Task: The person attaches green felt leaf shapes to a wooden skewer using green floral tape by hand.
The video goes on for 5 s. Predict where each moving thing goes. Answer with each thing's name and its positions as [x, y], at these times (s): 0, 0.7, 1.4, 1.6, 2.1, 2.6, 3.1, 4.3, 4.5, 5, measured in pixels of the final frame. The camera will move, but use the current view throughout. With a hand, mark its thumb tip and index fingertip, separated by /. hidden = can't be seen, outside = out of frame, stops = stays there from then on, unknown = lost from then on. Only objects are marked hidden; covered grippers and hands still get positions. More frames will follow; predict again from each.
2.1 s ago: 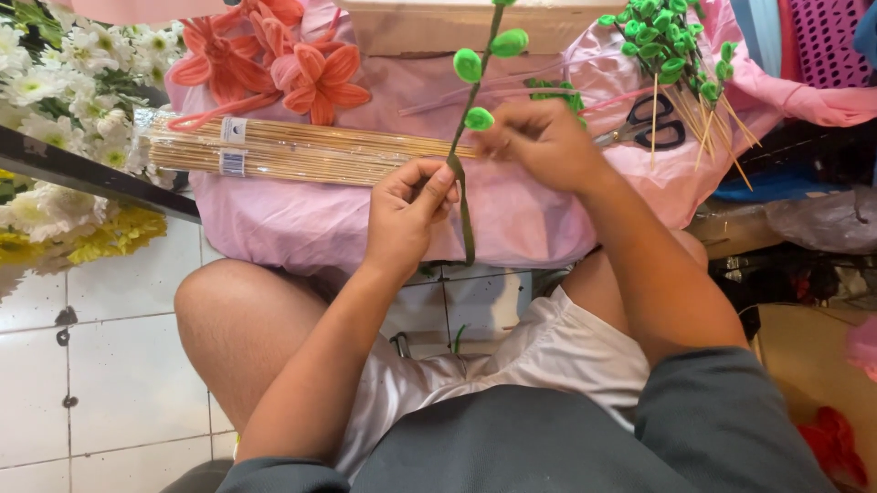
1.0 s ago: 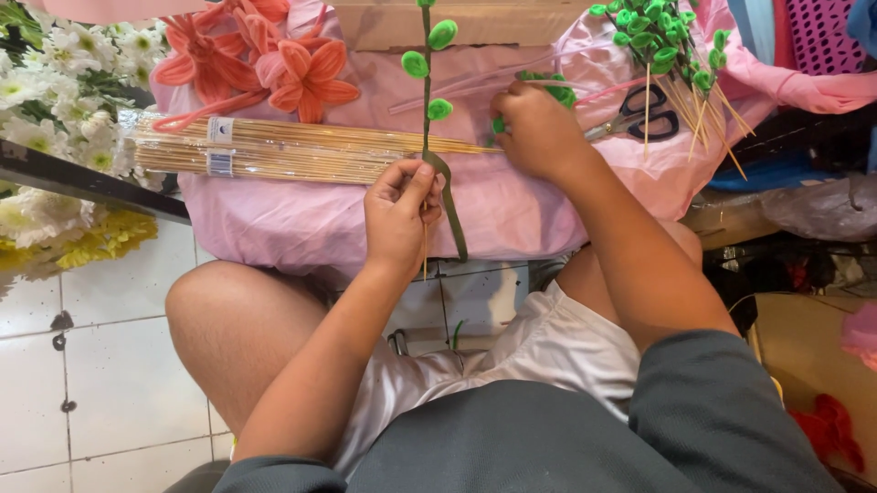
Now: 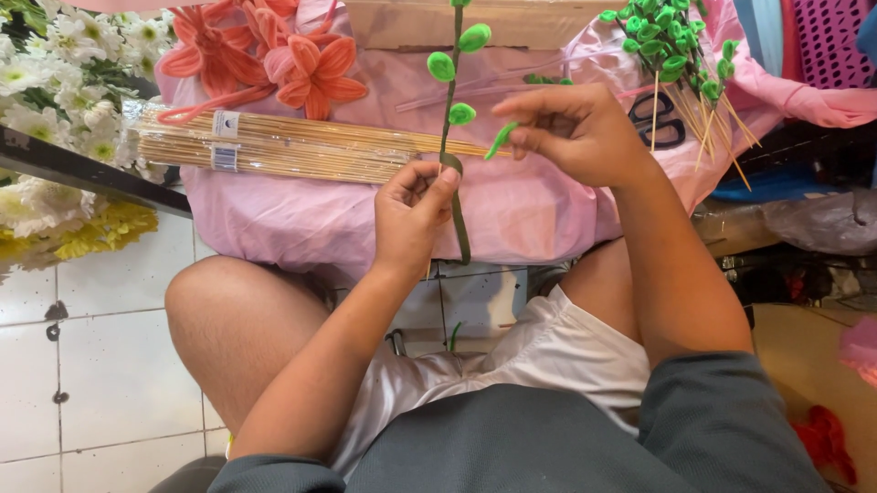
wooden skewer stem with green leaves: [445, 127] [432, 140] [435, 147] [419, 143] [417, 143] [427, 152] [408, 135] [435, 124] [433, 121] [442, 114]
green fuzzy leaf: [503, 137] [460, 168] [468, 186] [465, 181] [461, 178] [471, 184] [459, 163] [491, 133] [494, 154] [466, 133]
left hand: [453, 174]/[447, 181] [467, 182]/[459, 177] [455, 180]/[458, 178] [452, 177]/[453, 178] [460, 169]/[458, 168] [463, 180]/[460, 179] [451, 164]/[450, 171] [437, 170]/[453, 143] [438, 174]/[451, 141] [442, 167]/[440, 149]
right hand: [510, 137]/[497, 113] [470, 170]/[463, 152] [468, 174]/[464, 169] [464, 168]/[462, 166] [463, 176]/[463, 175] [468, 185]/[464, 174] [475, 154]/[465, 142] [490, 128]/[503, 128] [488, 132]/[510, 130] [466, 131]/[475, 118]

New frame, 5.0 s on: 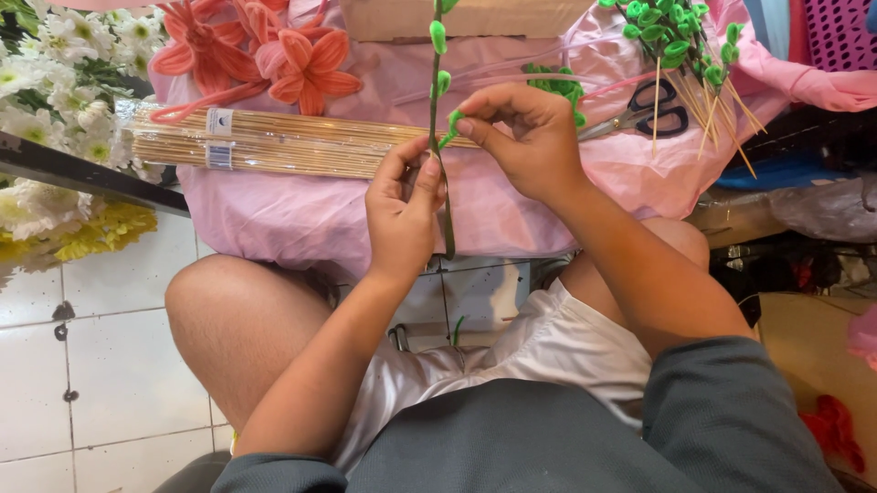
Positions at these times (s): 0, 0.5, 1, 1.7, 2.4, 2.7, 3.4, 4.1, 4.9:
wooden skewer stem with green leaves: [433, 107] [449, 107] [452, 108] [440, 111] [441, 117] [447, 116] [446, 119] [440, 118] [460, 112]
green floral tape strip: [448, 223] [452, 219] [452, 219] [448, 218] [466, 225] [473, 212] [469, 220] [474, 225] [483, 227]
green fuzzy leaf: [454, 126] [451, 133] [446, 135] [433, 136] [435, 138] [440, 136] [429, 136] [425, 136] [463, 145]
left hand: [434, 162]/[432, 143] [441, 167]/[446, 150] [445, 167]/[448, 151] [432, 157]/[440, 151] [429, 159]/[450, 166] [432, 160]/[451, 161] [434, 168]/[445, 159] [430, 160]/[447, 159] [451, 183]/[453, 173]
right hand: [458, 124]/[467, 110] [453, 128]/[456, 121] [446, 133]/[448, 124] [436, 165]/[446, 162] [442, 151]/[435, 147] [450, 144]/[443, 147] [437, 147]/[443, 143] [446, 147]/[441, 143] [452, 166]/[446, 159]

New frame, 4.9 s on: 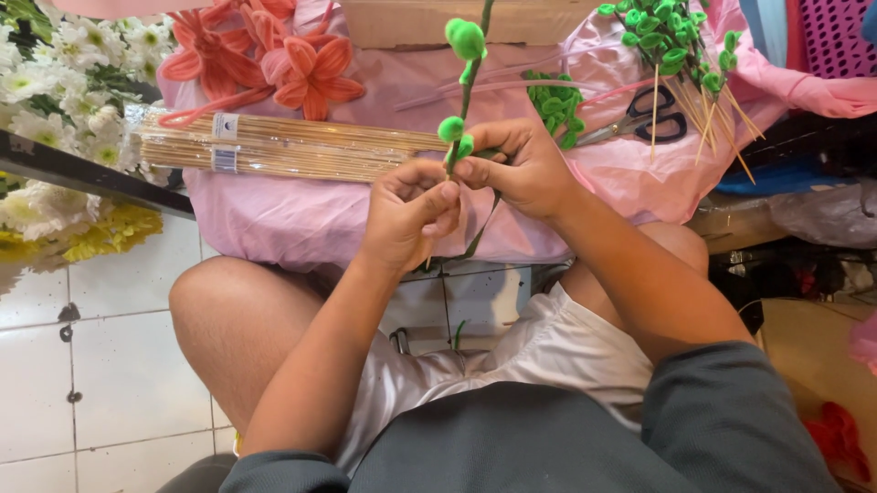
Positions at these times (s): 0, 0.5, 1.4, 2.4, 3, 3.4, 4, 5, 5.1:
wooden skewer stem with green leaves: [462, 112] [460, 121] [472, 120] [489, 120] [501, 121] [499, 120] [471, 133] [444, 172] [444, 171]
green floral tape strip: [484, 226] [483, 230] [480, 223] [479, 231] [479, 227] [482, 224] [477, 232] [477, 244] [479, 244]
green fuzzy leaf: [465, 145] [447, 155] [456, 147] [469, 130] [485, 127] [481, 138] [462, 185] [439, 210] [439, 208]
left hand: [452, 182]/[455, 173] [442, 164]/[452, 175] [453, 177]/[470, 185] [455, 175]/[471, 187] [469, 187]/[478, 181] [466, 182]/[465, 164] [455, 175]/[450, 171] [424, 158]/[412, 128] [417, 154]/[407, 123]
right hand: [454, 165]/[448, 158] [456, 166]/[440, 153] [454, 173]/[455, 165] [462, 175]/[471, 163] [467, 171]/[489, 166] [469, 183]/[492, 177] [461, 218]/[472, 201] [444, 241]/[451, 224] [446, 243]/[455, 227]

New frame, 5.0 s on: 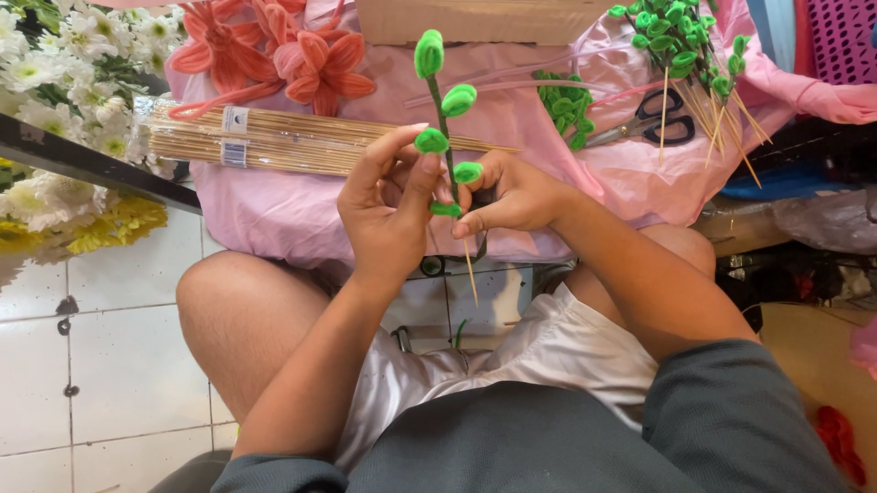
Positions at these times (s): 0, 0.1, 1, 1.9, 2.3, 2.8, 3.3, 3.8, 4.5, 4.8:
wooden skewer stem with green leaves: [451, 171] [452, 171] [477, 109] [497, 108] [496, 100] [494, 102] [481, 97] [497, 93] [481, 86] [477, 83]
green floral tape strip: [482, 244] [484, 243] [490, 217] [497, 202] [496, 205] [494, 204] [492, 205] [492, 201] [488, 201] [476, 199]
green fuzzy leaf: [445, 210] [446, 207] [459, 129] [485, 113] [504, 125] [474, 119] [492, 117] [492, 108] [468, 102] [458, 97]
left hand: [432, 157]/[421, 127] [426, 153]/[417, 121] [480, 188]/[480, 199] [470, 183]/[481, 184] [467, 183]/[488, 191] [469, 183]/[490, 187] [455, 177]/[468, 177] [466, 180]/[470, 185] [455, 178]/[475, 188] [454, 177]/[470, 193]
right hand: [449, 240]/[456, 223] [451, 242]/[460, 226] [489, 167]/[469, 164] [481, 159]/[483, 153] [472, 162]/[481, 158] [470, 164]/[480, 158] [472, 163]/[467, 152] [470, 153]/[475, 150] [468, 158]/[468, 158] [495, 133]/[490, 132]

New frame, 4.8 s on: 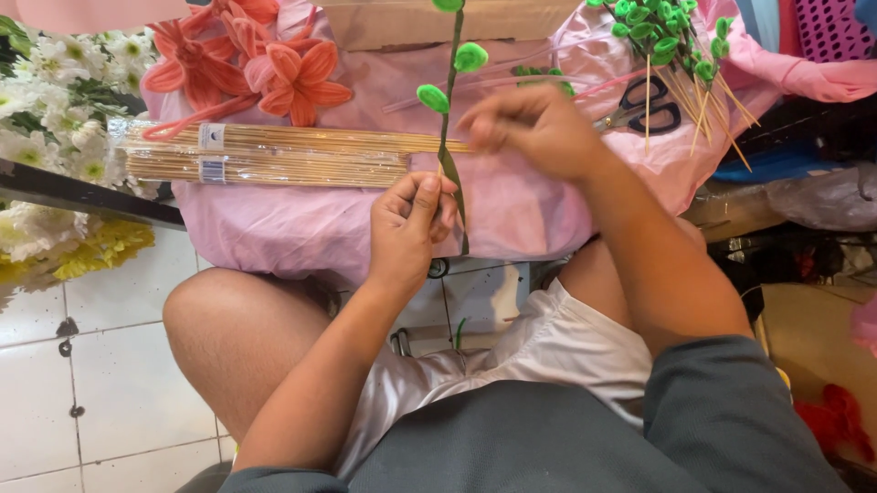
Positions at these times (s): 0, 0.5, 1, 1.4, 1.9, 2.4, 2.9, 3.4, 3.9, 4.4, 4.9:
green fuzzy leaf: hidden hidden [566, 94] [500, 148] [514, 133] [502, 115] [492, 120] [454, 133] [453, 136] [448, 144] [451, 145]
left hand: [434, 178]/[451, 193] [436, 181]/[449, 197] [433, 178]/[448, 193] [432, 175]/[446, 193] [429, 173]/[443, 190] [428, 170]/[440, 189] [426, 169]/[440, 187] [424, 168]/[442, 176] [428, 169]/[440, 155] [432, 168]/[448, 162] [438, 173]/[449, 166]
right hand: [473, 131]/[469, 131] [568, 123]/[576, 103] [573, 81]/[568, 78] [532, 133]/[523, 130] [534, 135]/[513, 131] [509, 116]/[499, 109] [503, 123]/[494, 110] [464, 121]/[458, 120] [462, 124]/[460, 128] [458, 133]/[456, 138] [460, 132]/[461, 140]

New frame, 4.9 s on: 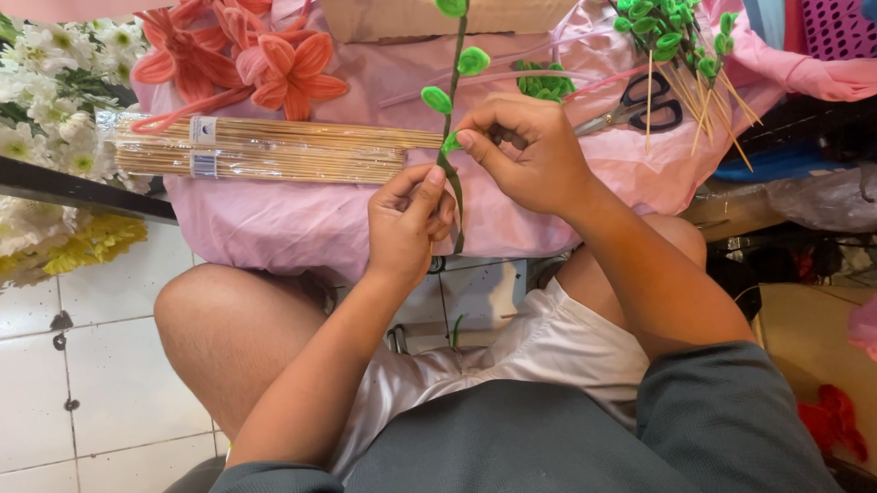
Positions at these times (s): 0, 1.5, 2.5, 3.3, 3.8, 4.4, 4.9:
wooden skewer stem with green leaves: [454, 85] [424, 73] [444, 79] [428, 81] [438, 80] [460, 79] [463, 76]
green fuzzy leaf: [437, 100] [410, 90] [428, 96] [416, 96] [422, 96] [472, 102] [445, 99]
green fuzzy leaf: [451, 142] [435, 131] [444, 133] [437, 138] [447, 137] [438, 145] [445, 127]
left hand: [438, 170]/[449, 163] [415, 159]/[426, 157] [433, 166]/[442, 159] [426, 160]/[442, 160] [429, 165]/[444, 162] [443, 171]/[460, 173] [435, 164]/[441, 163]
right hand: [460, 129]/[461, 137] [442, 171]/[435, 155] [431, 148]/[438, 142] [433, 149]/[428, 140] [435, 148]/[432, 155] [445, 157]/[442, 157] [444, 155]/[457, 152]

